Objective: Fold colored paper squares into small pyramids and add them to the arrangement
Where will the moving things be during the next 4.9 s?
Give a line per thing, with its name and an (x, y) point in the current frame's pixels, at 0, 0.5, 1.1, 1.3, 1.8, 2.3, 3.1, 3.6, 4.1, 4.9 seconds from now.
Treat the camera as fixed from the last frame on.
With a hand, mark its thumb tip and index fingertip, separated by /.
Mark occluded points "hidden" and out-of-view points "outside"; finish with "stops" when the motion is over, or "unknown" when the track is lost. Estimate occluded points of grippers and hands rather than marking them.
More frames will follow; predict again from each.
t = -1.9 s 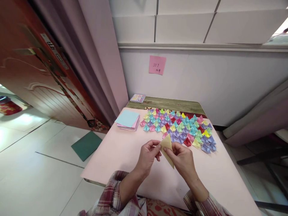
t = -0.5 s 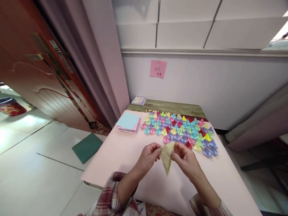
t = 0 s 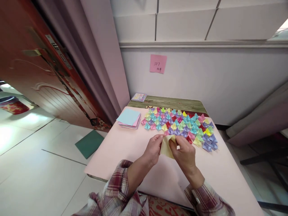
pale yellow folded paper: (166, 148) (165, 148) (172, 148) (173, 148) (176, 150) (172, 152) (175, 156) stops
left hand: (166, 134)/(166, 138) (165, 133)/(166, 139) (171, 142)/(174, 143) (171, 144)/(176, 143) (171, 147)/(176, 148) (170, 143)/(173, 146) (171, 146)/(173, 151) (173, 149)/(177, 156) (171, 146)/(172, 154) (170, 150)/(172, 159)
right hand: (173, 141)/(170, 141) (175, 142)/(168, 138) (174, 144)/(174, 135) (174, 145)/(174, 138) (174, 146)/(174, 141) (175, 146)/(173, 145) (175, 148)/(175, 147) (176, 149)/(174, 146) (175, 151)/(174, 148) (174, 149)/(173, 146)

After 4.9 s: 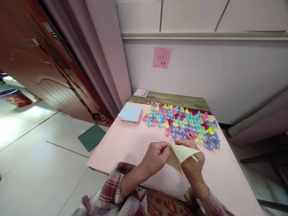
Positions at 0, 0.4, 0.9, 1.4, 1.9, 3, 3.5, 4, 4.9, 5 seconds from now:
pale yellow folded paper: (180, 155) (178, 156) (177, 154) (169, 156) (170, 160) (168, 155) (168, 171) (174, 174) (171, 173) (171, 174)
left hand: (173, 147)/(175, 156) (173, 146)/(174, 156) (174, 143)/(172, 146) (168, 139)/(170, 146) (171, 149)/(170, 144) (167, 160)/(165, 148) (170, 176)/(166, 166) (173, 171)/(169, 161) (170, 168)/(167, 165) (171, 172)/(169, 168)
right hand: (177, 146)/(175, 144) (177, 147)/(176, 148) (179, 149)/(176, 145) (179, 157)/(170, 153) (171, 145)/(172, 147) (174, 162)/(172, 149) (173, 176)/(174, 168) (181, 172)/(182, 168) (178, 174)/(176, 174) (178, 173)/(176, 174)

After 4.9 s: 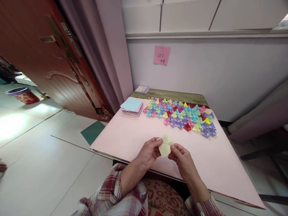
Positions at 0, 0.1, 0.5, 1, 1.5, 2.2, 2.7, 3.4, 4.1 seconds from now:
pale yellow folded paper: (165, 146) (166, 146) (166, 147) (166, 148) (171, 148) (165, 152) (167, 150) (174, 138) (174, 136)
left hand: (164, 140)/(162, 141) (165, 142)/(164, 142) (166, 145)/(164, 146) (167, 151)/(164, 134) (169, 150)/(165, 133) (169, 150)/(165, 150) (160, 134)/(163, 145) (170, 143)/(168, 140) (170, 143)/(167, 141)
right hand: (171, 146)/(170, 149) (172, 145)/(170, 148) (166, 145)/(165, 147) (167, 150)/(166, 152) (173, 144)/(173, 147) (168, 149)/(170, 153) (171, 145)/(172, 150) (178, 141)/(178, 143) (179, 139)/(179, 141)

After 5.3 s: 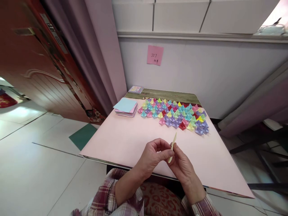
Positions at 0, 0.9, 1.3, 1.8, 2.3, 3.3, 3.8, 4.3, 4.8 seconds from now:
pale yellow folded paper: (172, 148) (176, 155) (173, 158) (166, 147) (166, 147) (167, 148) (167, 151) (168, 152) (167, 149)
left hand: (175, 153)/(170, 150) (178, 167)/(173, 158) (173, 166)/(172, 157) (163, 151)/(163, 150) (166, 144)/(166, 150) (171, 152)/(164, 141) (171, 150)/(168, 152) (169, 151)/(169, 151) (171, 154)/(169, 153)
right hand: (173, 144)/(172, 144) (177, 149)/(172, 152) (174, 151)/(170, 152) (171, 146)/(171, 148) (170, 152)/(170, 152) (169, 152)/(170, 150) (170, 154)/(168, 148) (172, 155)/(168, 149) (170, 151)/(170, 150)

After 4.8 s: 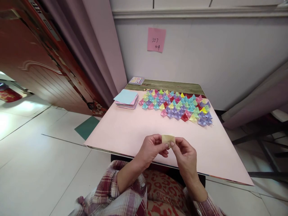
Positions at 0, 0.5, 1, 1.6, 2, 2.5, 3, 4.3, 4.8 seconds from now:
pale yellow folded paper: (168, 140) (165, 146) (166, 144) (156, 129) (155, 128) (154, 129) (154, 129) (154, 124) (154, 126)
left hand: (172, 145)/(170, 144) (167, 140)/(163, 140) (166, 136)/(163, 135) (156, 124)/(156, 124) (150, 131)/(154, 128) (153, 127)/(152, 128) (151, 127)/(152, 126) (150, 126)/(151, 127) (149, 128)/(151, 129)
right hand: (171, 142)/(171, 141) (169, 143)/(169, 140) (170, 145)/(167, 138) (160, 130)/(157, 127) (158, 131)/(158, 128) (158, 128)/(159, 130) (158, 127)/(160, 126) (157, 126)/(155, 128) (157, 128)/(158, 125)

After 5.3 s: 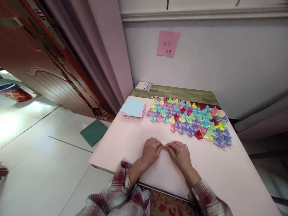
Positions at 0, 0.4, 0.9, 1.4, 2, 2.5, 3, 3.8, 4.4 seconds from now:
pale yellow folded paper: (164, 145) (164, 144) (163, 144) (170, 146) (187, 139) (181, 147) (184, 137) (183, 144) (181, 142)
left hand: (161, 146)/(163, 148) (160, 144)/(161, 145) (158, 144)/(161, 144) (170, 147)/(166, 150) (192, 146)/(189, 152) (183, 138)/(178, 145) (183, 139)/(181, 139) (184, 143)/(181, 148) (190, 148)/(179, 134)
right hand: (168, 147)/(167, 146) (168, 144)/(169, 146) (166, 145)/(166, 142) (170, 147)/(172, 147) (192, 139)/(189, 141) (184, 142)/(183, 146) (188, 137)/(186, 138) (189, 140)/(180, 139) (185, 145)/(183, 139)

